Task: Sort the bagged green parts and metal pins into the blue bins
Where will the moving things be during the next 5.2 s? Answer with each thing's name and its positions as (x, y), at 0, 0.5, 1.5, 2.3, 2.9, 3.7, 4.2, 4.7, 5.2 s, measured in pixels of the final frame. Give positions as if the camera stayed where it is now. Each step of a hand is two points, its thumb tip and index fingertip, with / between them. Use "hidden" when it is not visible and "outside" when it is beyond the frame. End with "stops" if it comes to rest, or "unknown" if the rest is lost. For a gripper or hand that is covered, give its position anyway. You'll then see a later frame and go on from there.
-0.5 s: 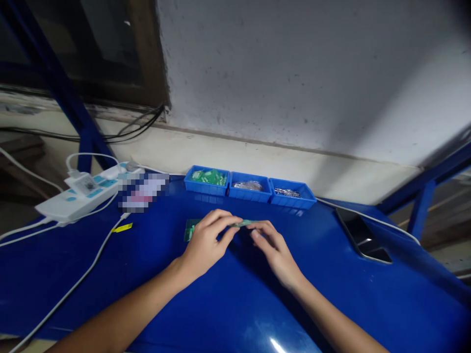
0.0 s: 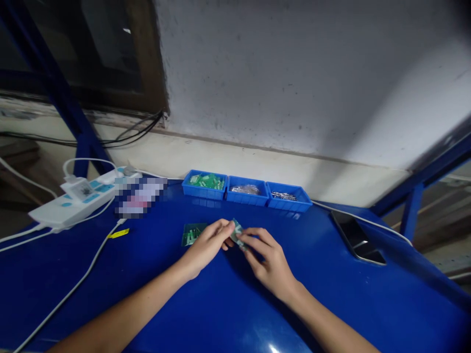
small bag of green parts: (238, 233) (188, 169) hidden hidden hidden hidden hidden hidden hidden
small bag of green parts: (192, 234) (192, 234) (208, 224) (244, 234) (243, 227) (247, 222) (246, 220) (241, 223) (244, 218)
left hand: (236, 227)/(240, 235) (186, 170)/(185, 166) (211, 227)/(210, 220) (242, 228)/(243, 228) (240, 229)/(243, 236) (241, 226)/(244, 231) (237, 224)/(238, 225) (232, 217)/(237, 228) (234, 229)/(241, 225)
right hand: (246, 247)/(235, 238) (246, 252)/(240, 238) (240, 244)/(236, 240) (257, 246)/(241, 235) (252, 234)/(243, 227) (255, 228)/(245, 217) (249, 228)/(243, 226) (253, 230)/(243, 224) (250, 221)/(246, 225)

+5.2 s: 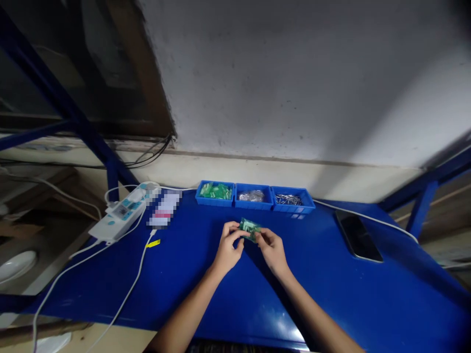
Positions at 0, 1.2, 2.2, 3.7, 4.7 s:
small bag of green parts: (250, 229) (248, 234) (247, 232) (245, 229) (200, 190)
left hand: (242, 238)/(248, 234) (241, 232)/(244, 232) (241, 235)/(244, 234) (243, 234)/(246, 230) (204, 193)/(202, 189)
right hand: (255, 232)/(252, 233) (256, 243)/(251, 243) (252, 243)/(246, 237) (252, 245)/(246, 238) (246, 244)/(242, 240)

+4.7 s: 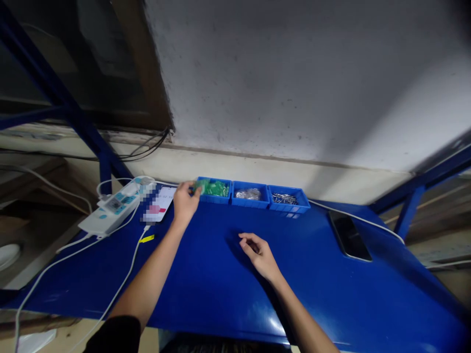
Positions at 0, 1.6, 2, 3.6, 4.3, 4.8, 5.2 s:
left hand: (202, 189)/(199, 186) (226, 188)/(220, 184) (226, 187)/(220, 182) unknown
right hand: (242, 242)/(238, 238) (245, 233)/(242, 231) (245, 235)/(241, 233) (243, 245)/(237, 246) (241, 244)/(235, 246) stops

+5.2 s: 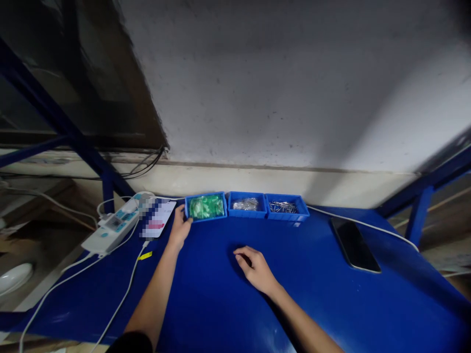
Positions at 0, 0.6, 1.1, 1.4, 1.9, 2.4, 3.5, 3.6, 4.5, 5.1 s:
blue plastic bin: (206, 208) (219, 221) (218, 222) (221, 223) (216, 225) (216, 224) (207, 202) stops
pile of bagged green parts: (206, 207) (218, 251) (218, 252) (236, 254) (233, 259) (234, 264) (241, 267) (241, 267) (235, 265) (244, 254)
left hand: (192, 218)/(187, 205) (202, 242)/(196, 216) (202, 242)/(196, 217) (205, 243)/(197, 219) (205, 233)/(203, 227) (203, 233)/(201, 228) (183, 205)/(183, 203) (189, 209)/(185, 206) (220, 300)/(220, 270) (243, 235)/(239, 217)
right hand: (237, 256)/(232, 256) (235, 228)/(238, 218) (237, 230)/(241, 218) (212, 254)/(209, 238) (212, 254)/(212, 239) (208, 261)/(210, 241) (211, 265)/(215, 245) (212, 265)/(216, 245) (243, 249)/(240, 240) (258, 258)/(258, 248)

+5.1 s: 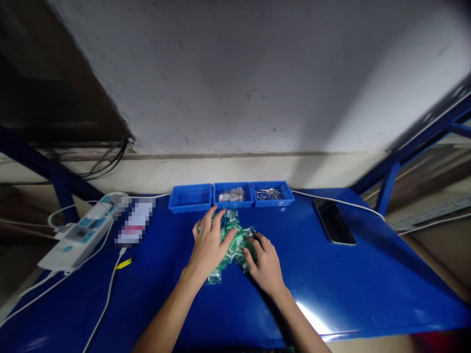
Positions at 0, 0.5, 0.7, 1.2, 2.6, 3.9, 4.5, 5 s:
blue plastic bin: (233, 195) (234, 214) (235, 223) (231, 209) (232, 197) (243, 197) (245, 188) (248, 189)
pile of bagged green parts: (233, 246) (233, 256) stops
clear bags of metal pins: (231, 195) (237, 212) (238, 223) (230, 210) (231, 217) (230, 234) (231, 236) (231, 238)
left hand: (230, 229)/(225, 211) (227, 225)/(233, 224) (227, 242)/(233, 241) (225, 186)/(227, 185) (232, 201)/(234, 197) (239, 208)/(242, 198) (248, 218)/(249, 204) (233, 223)/(238, 226)
right hand: (247, 248)/(247, 238) (255, 239)/(256, 226) (256, 218)/(255, 207) (236, 190)/(237, 180) (229, 189)/(231, 179) (242, 189)/(242, 177) (252, 189)/(254, 173) (251, 187)/(254, 173)

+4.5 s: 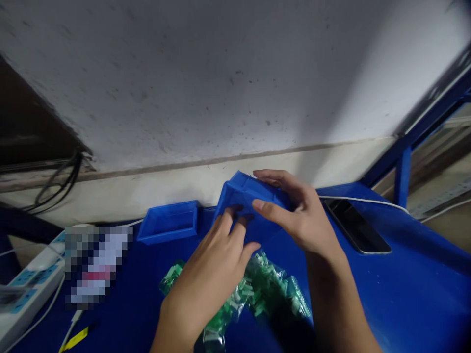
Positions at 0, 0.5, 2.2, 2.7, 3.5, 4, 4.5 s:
blue plastic bin: hidden hidden (217, 216) (197, 227) stops
blue plastic bin: (281, 201) (281, 201) (281, 201) (275, 204) (246, 213) (245, 217) (246, 252)
clear bags of metal pins: (233, 274) (234, 278) (218, 278) (224, 290) stops
loose metal pins: (276, 202) (276, 202) (276, 202) (271, 203) (238, 218) (243, 232) (248, 265)
left hand: (254, 244)/(252, 221) (233, 252)/(242, 254) (258, 260)/(256, 247) (237, 241)/(230, 237) (229, 205)/(214, 188) (242, 221)/(241, 225) (244, 256)/(250, 259)
right hand: (255, 200)/(255, 177) (252, 197)/(253, 177) (234, 199)/(244, 199) (285, 196)/(296, 192) (274, 184)/(275, 165) (256, 192)/(251, 176) (241, 214)/(235, 188)

